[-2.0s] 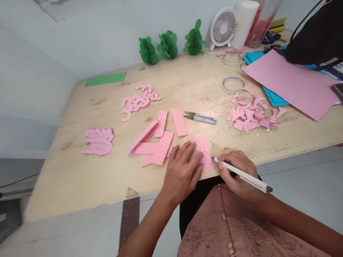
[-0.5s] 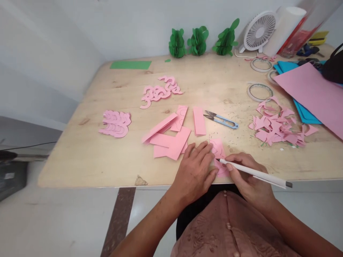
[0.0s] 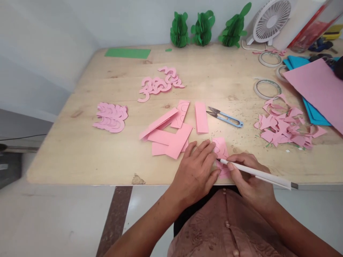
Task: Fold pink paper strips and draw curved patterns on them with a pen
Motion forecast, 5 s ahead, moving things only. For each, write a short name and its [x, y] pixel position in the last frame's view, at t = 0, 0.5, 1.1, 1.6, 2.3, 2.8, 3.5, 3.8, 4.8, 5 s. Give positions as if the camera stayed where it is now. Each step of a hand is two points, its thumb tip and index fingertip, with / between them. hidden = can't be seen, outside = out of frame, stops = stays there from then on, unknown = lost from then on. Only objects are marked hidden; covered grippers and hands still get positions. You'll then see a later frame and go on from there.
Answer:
white pen: [257, 173] [258, 174] [264, 175] [266, 178] [269, 183] [275, 188] [262, 192] [271, 183] [261, 179] [261, 179]
right hand: [230, 163]/[228, 164] [231, 163]/[228, 164] [235, 164]/[232, 165] [237, 166]/[235, 167] [238, 169]/[237, 171] [239, 170]/[236, 167] [235, 173]/[232, 169] [238, 171]/[233, 168] [232, 170]/[228, 173] [232, 170]/[227, 173]

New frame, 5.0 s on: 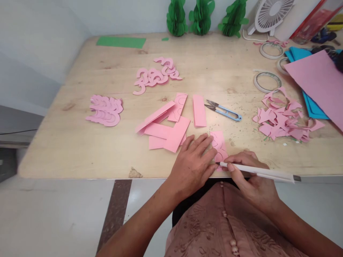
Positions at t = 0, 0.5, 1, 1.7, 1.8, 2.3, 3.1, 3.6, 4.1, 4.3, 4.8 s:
white pen: [258, 171] [258, 171] [260, 171] [265, 170] [265, 170] stops
right hand: [229, 163]/[224, 166] [229, 163]/[224, 166] [230, 162]/[226, 166] [234, 161]/[231, 165] [235, 161]/[231, 165] [236, 160]/[233, 163] [236, 160]/[233, 161] [236, 160]/[232, 162] [236, 161]/[232, 164] stops

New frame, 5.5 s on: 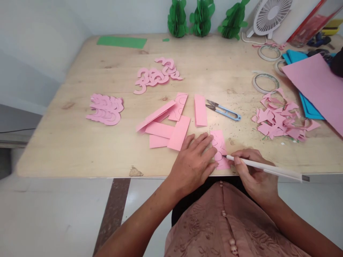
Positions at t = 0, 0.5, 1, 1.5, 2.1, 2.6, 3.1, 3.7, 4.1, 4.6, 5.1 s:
white pen: [265, 167] [266, 177] [260, 184] [240, 175] [239, 176] [240, 176] [248, 151] [247, 150] [247, 152] [251, 156] [254, 159]
left hand: [216, 161]/[216, 154] [216, 161]/[216, 154] [216, 162]/[216, 155] [215, 162]/[219, 151] [211, 162]/[217, 150] [205, 165]/[214, 151] stops
right hand: [235, 157]/[232, 159] [236, 163]/[231, 158] [234, 166]/[228, 159] [227, 159]/[219, 148] [227, 160]/[218, 147] [228, 159]/[218, 148] [224, 144]/[219, 140] [223, 143]/[218, 140] [223, 144]/[219, 141] [226, 147]/[222, 143] [228, 149]/[224, 146]

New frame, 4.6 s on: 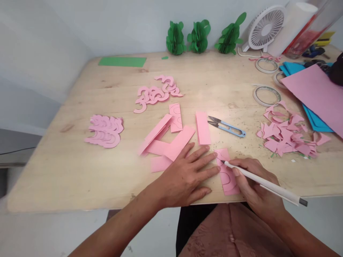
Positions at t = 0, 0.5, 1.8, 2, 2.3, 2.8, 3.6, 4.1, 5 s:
white pen: [264, 182] [268, 186] [267, 184] [267, 185] [268, 184] [268, 185] [263, 201] [265, 201] [264, 178]
right hand: [234, 170]/[229, 166] [237, 172]/[232, 168] [236, 171]/[231, 168] [237, 171]/[231, 167] [236, 172]/[231, 168] [237, 171]/[232, 167] [236, 179]/[228, 171] [237, 179]/[229, 171] [233, 170]/[228, 169]

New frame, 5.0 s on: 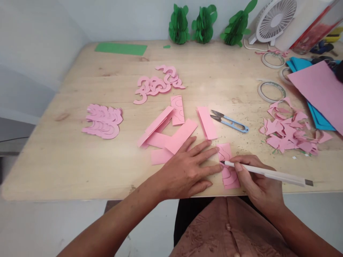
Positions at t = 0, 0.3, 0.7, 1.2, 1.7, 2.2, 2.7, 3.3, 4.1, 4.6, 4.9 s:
white pen: [266, 173] [266, 173] [268, 174] [271, 174] [272, 173] [270, 173] [271, 174] [272, 174] [269, 175] [274, 174] [270, 174]

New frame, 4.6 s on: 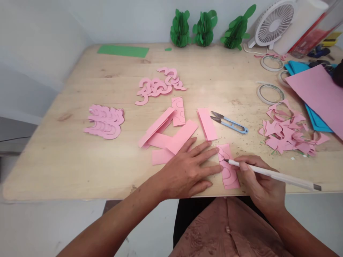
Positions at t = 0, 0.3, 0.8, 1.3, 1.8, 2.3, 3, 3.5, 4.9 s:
white pen: [272, 174] [268, 174] [259, 175] [257, 175] [259, 176] [267, 179] [232, 171] [227, 168] [282, 203]
right hand: [240, 164]/[234, 163] [238, 165]/[233, 164] [234, 165]/[228, 159] [232, 165]/[227, 158] [234, 165]/[229, 160] [238, 165]/[232, 160] [224, 158]/[217, 152] [227, 155]/[219, 152] [256, 181]/[251, 170]

